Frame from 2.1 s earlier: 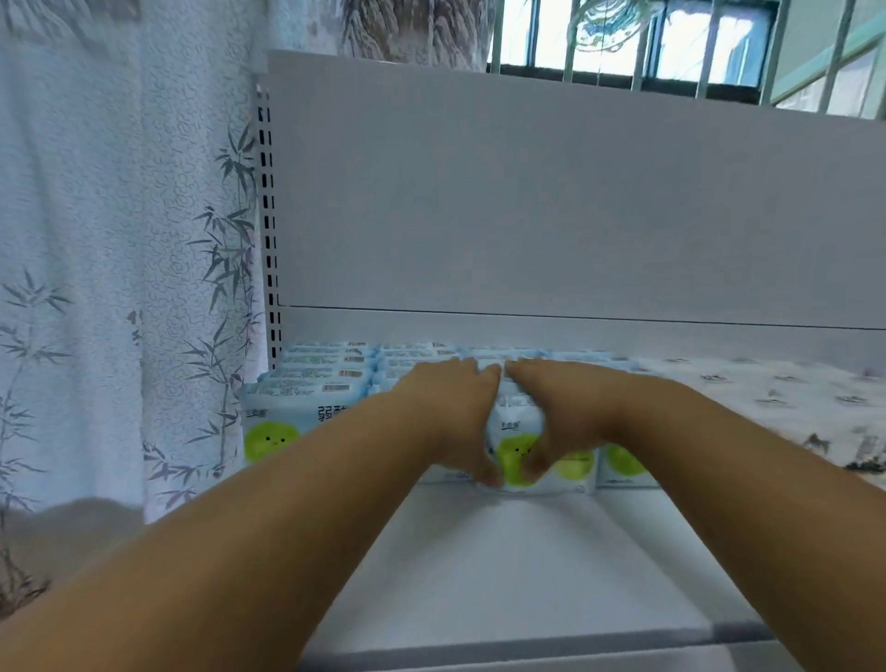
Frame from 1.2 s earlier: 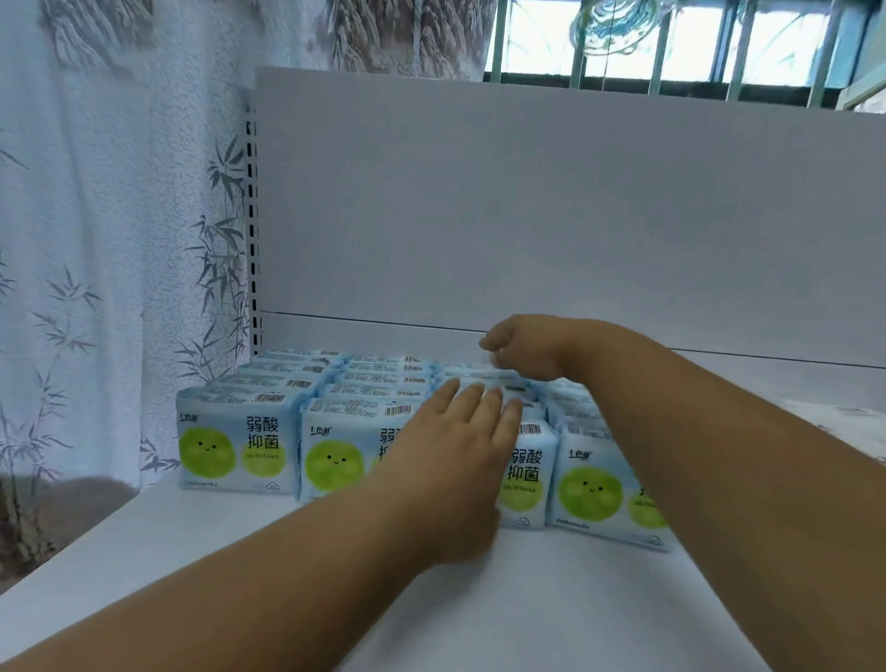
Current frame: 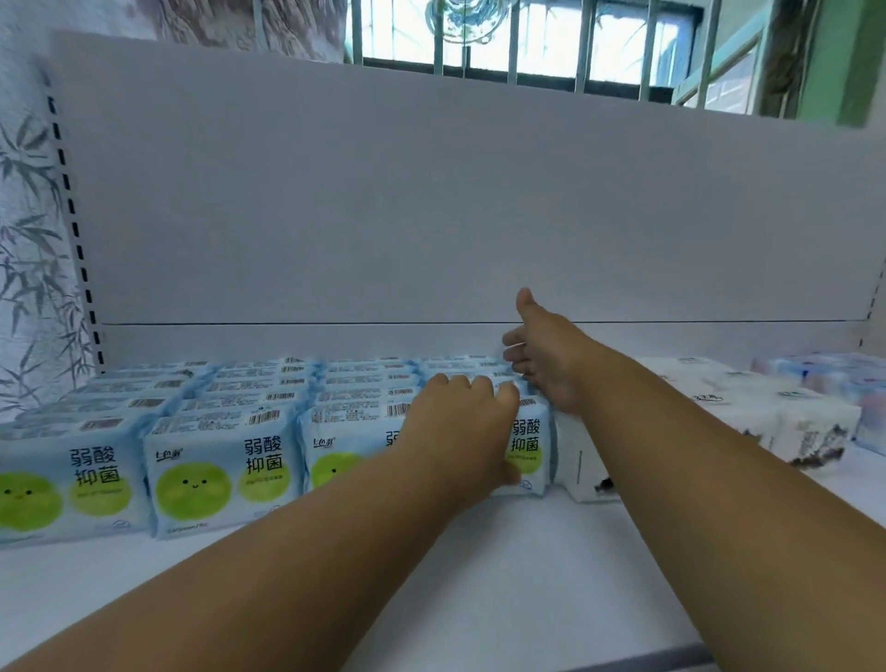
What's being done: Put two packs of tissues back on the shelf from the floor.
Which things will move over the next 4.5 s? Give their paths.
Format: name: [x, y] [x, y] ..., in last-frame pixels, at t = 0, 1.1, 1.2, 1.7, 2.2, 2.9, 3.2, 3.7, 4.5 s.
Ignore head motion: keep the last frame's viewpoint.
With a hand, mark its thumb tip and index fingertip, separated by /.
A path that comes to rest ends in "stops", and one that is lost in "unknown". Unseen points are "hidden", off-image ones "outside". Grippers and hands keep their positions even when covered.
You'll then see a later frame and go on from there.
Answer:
blue tissue pack with green face: [353, 443] [353, 443] [353, 443] [353, 443] [353, 443] [353, 443] [311, 421] [353, 459] [353, 459]
blue tissue pack with green face: [515, 443] [487, 451] [488, 449] [489, 451] [488, 454] [475, 449] stops
left hand: [521, 461]/[506, 387] [492, 455]/[491, 363] [493, 456]/[491, 363] [492, 456]/[487, 367] [500, 472]/[483, 374] [482, 459]/[466, 347] [448, 470]/[432, 393] [338, 360]/[330, 319] [31, 309]/[79, 355]
right hand: [521, 292]/[502, 343] [512, 328]/[477, 372] [523, 330]/[482, 374] [522, 335]/[466, 370] [522, 335]/[464, 367] [517, 343]/[469, 373] [519, 343]/[465, 374] [518, 339]/[474, 364] [189, 417]/[252, 332]

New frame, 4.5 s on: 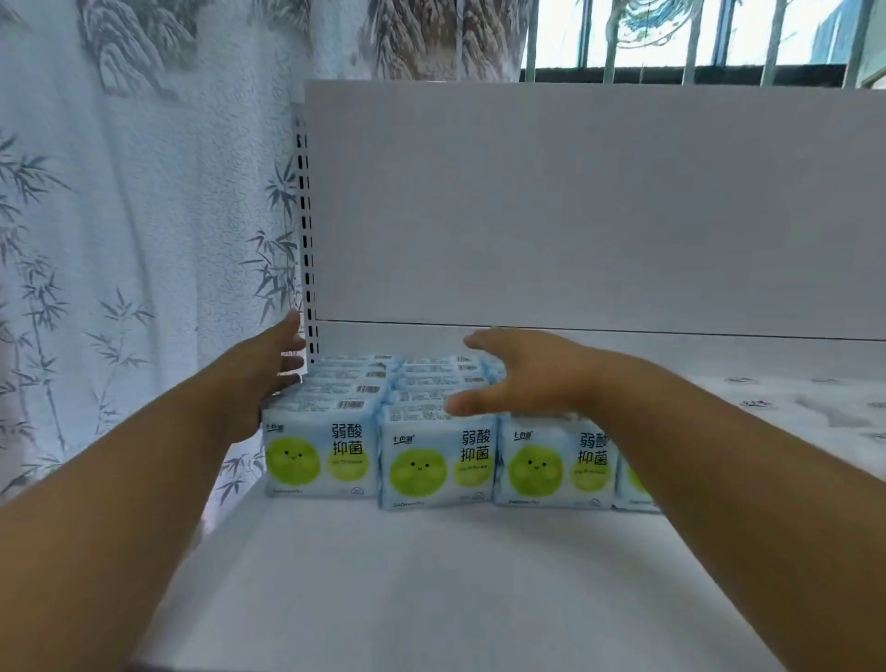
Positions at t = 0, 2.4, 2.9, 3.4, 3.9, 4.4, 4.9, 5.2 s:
blue tissue pack with green face: [438, 454] [431, 460] [438, 469] [437, 477] [438, 473] [438, 455] [466, 457] [442, 451]
blue tissue pack with green face: [554, 460] [555, 466] [566, 474] [570, 482] [561, 480] [545, 464] [545, 458] [580, 463]
blue tissue pack with green face: [637, 479] [672, 463] [678, 469] [671, 462] [660, 462] [660, 462] [660, 462] [672, 469]
right hand: [440, 404]/[458, 333] [681, 323]/[657, 370] [669, 349]/[669, 361] [654, 355]/[655, 386] [541, 419]/[530, 353] [505, 468]/[527, 393] [528, 497]/[527, 373] [612, 494]/[601, 380]

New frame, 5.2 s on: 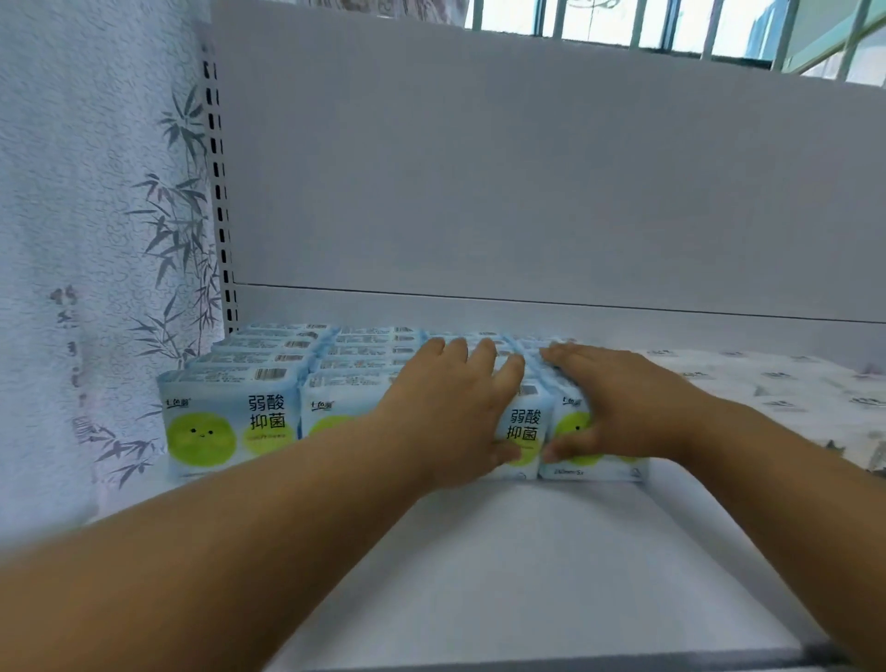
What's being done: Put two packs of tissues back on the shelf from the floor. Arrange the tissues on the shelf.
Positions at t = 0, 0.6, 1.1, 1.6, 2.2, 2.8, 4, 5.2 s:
blue tissue pack with green face: [343, 410] [343, 410] [343, 410] [343, 410] [343, 410] [359, 428] [348, 421] [348, 421]
blue tissue pack with green face: [509, 432] [507, 424] [487, 426] [487, 426] [487, 426] [471, 428] [456, 426] [456, 426]
white tissue packs with cat print: [775, 399] [775, 399] [775, 399] [775, 399] [775, 399] [775, 399] [775, 399] [724, 414]
left hand: [523, 442]/[517, 346] [525, 441]/[507, 356] [224, 255]/[244, 278] [218, 282]/[251, 324] [329, 384]/[331, 315] [344, 464]/[376, 341] [677, 463]/[661, 367] [737, 361]/[710, 377]
right hand: [538, 462]/[535, 351] [532, 457]/[531, 363] [598, 276]/[582, 315] [600, 290]/[592, 342] [491, 349]/[501, 304] [428, 467]/[423, 334] [705, 450]/[696, 341] [877, 364]/[852, 353]

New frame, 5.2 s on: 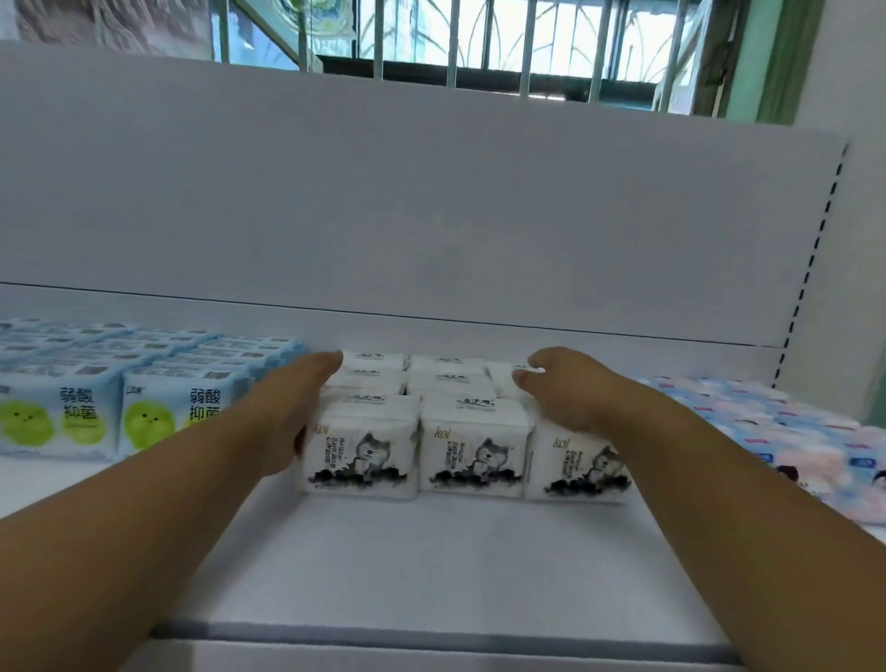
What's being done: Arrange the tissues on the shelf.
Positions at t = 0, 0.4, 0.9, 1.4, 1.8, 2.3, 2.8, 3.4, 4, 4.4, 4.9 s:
white tissue packs with cat print: [468, 423] [457, 427] [466, 431] [460, 435] [459, 433] [453, 426] [464, 424] [432, 408] stops
left hand: [344, 357]/[348, 375] [351, 335]/[351, 363] [337, 330]/[369, 373] [325, 333]/[361, 372] [344, 340]/[344, 358] [417, 479]/[423, 372] [444, 477]/[444, 364] [567, 469]/[547, 375] [573, 462]/[544, 370] [575, 462]/[543, 371] [576, 469]/[547, 370]
right hand: [519, 367]/[532, 359] [572, 359]/[565, 393] [598, 344]/[573, 378] [572, 348]/[553, 393] [556, 351]/[556, 384] [515, 475]/[511, 376] [506, 394]/[526, 358] [604, 341]/[544, 384] [591, 347]/[544, 386] [590, 356]/[550, 382] [586, 340]/[561, 373]

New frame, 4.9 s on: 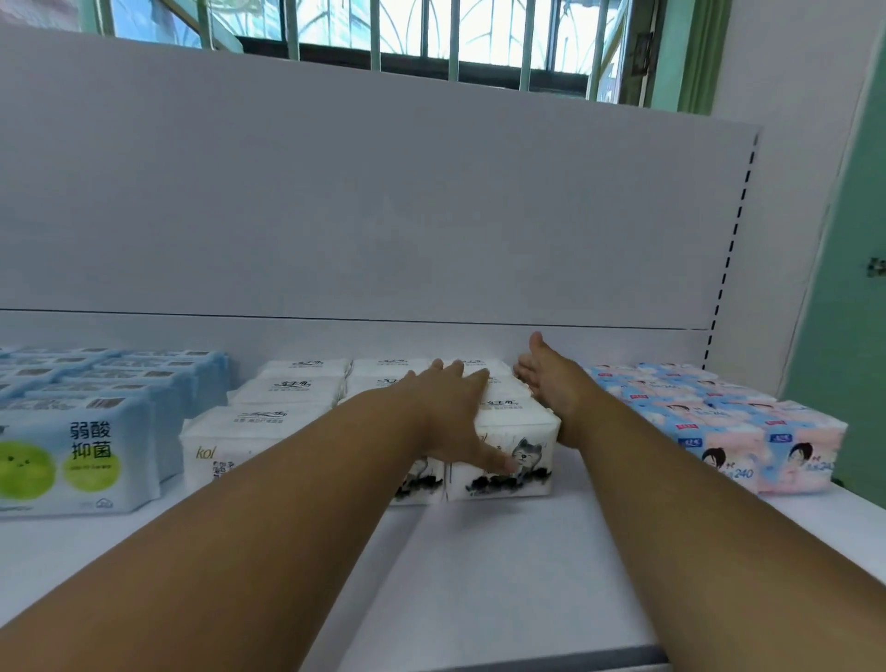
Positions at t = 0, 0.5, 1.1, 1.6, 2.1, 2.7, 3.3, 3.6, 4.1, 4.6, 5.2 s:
white tissue packs with cat print: [377, 413] [407, 425] [374, 432] [377, 425] [380, 430] [376, 436] [383, 434] [376, 430] [368, 422] stops
left hand: [517, 473]/[487, 369] [415, 495]/[421, 392] [284, 510]/[313, 370] [309, 494]/[313, 389] [218, 344]/[248, 376] [226, 339]/[275, 380] [240, 350]/[288, 374] [236, 338]/[256, 361] [269, 312]/[274, 284] [470, 401]/[469, 336] [704, 378]/[697, 334]
right hand: [525, 335]/[504, 370] [438, 497]/[432, 372] [350, 471]/[362, 353] [313, 500]/[339, 390] [262, 362]/[306, 357] [258, 361]/[305, 362] [262, 372]/[313, 356] [276, 353]/[315, 344] [307, 350]/[337, 330] [497, 397]/[497, 366] [735, 371]/[721, 362]

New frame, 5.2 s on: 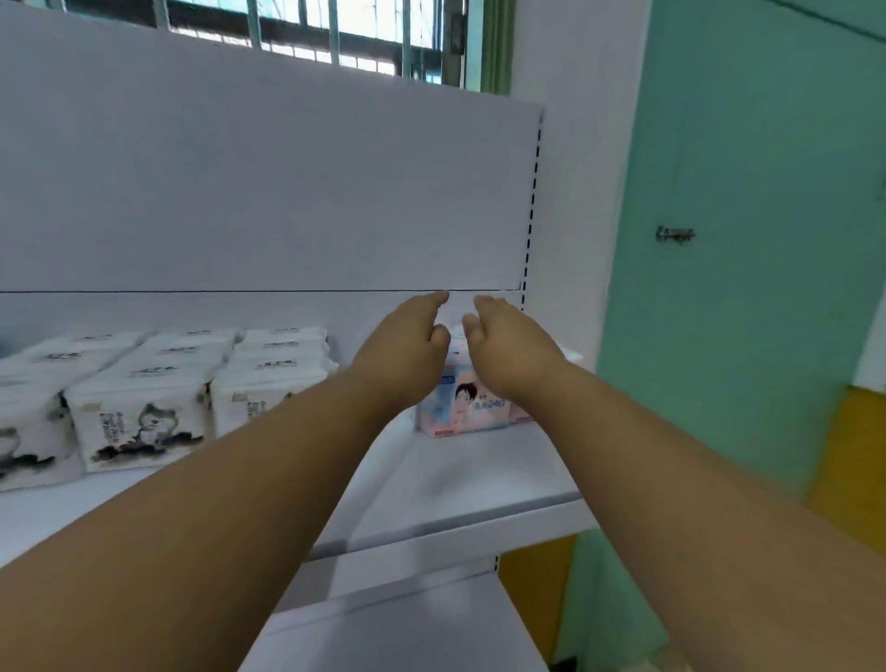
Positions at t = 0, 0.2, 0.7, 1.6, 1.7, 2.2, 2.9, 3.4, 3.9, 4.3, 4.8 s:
pink and blue tissue packs: [471, 388] [471, 388] [489, 385] [488, 381] [488, 381] [495, 381] [476, 379] [464, 389] [467, 385] [511, 370] [497, 369]
left hand: [439, 321]/[444, 284] [472, 312]/[471, 279] [564, 340]/[521, 310] [554, 351]/[507, 329] [554, 351]/[506, 330] [557, 330]/[509, 318] [397, 314]/[438, 346] [387, 315]/[409, 340] [388, 309]/[415, 341] [488, 407]/[460, 342] [476, 406]/[453, 339]
right hand: [471, 314]/[477, 310] [506, 305]/[504, 308] [538, 290]/[519, 326] [537, 306]/[502, 338] [536, 308]/[501, 338] [529, 291]/[514, 325] [418, 333]/[422, 323] [406, 341]/[407, 333] [415, 333]/[418, 329] [506, 359]/[481, 322] [518, 416]/[488, 349]

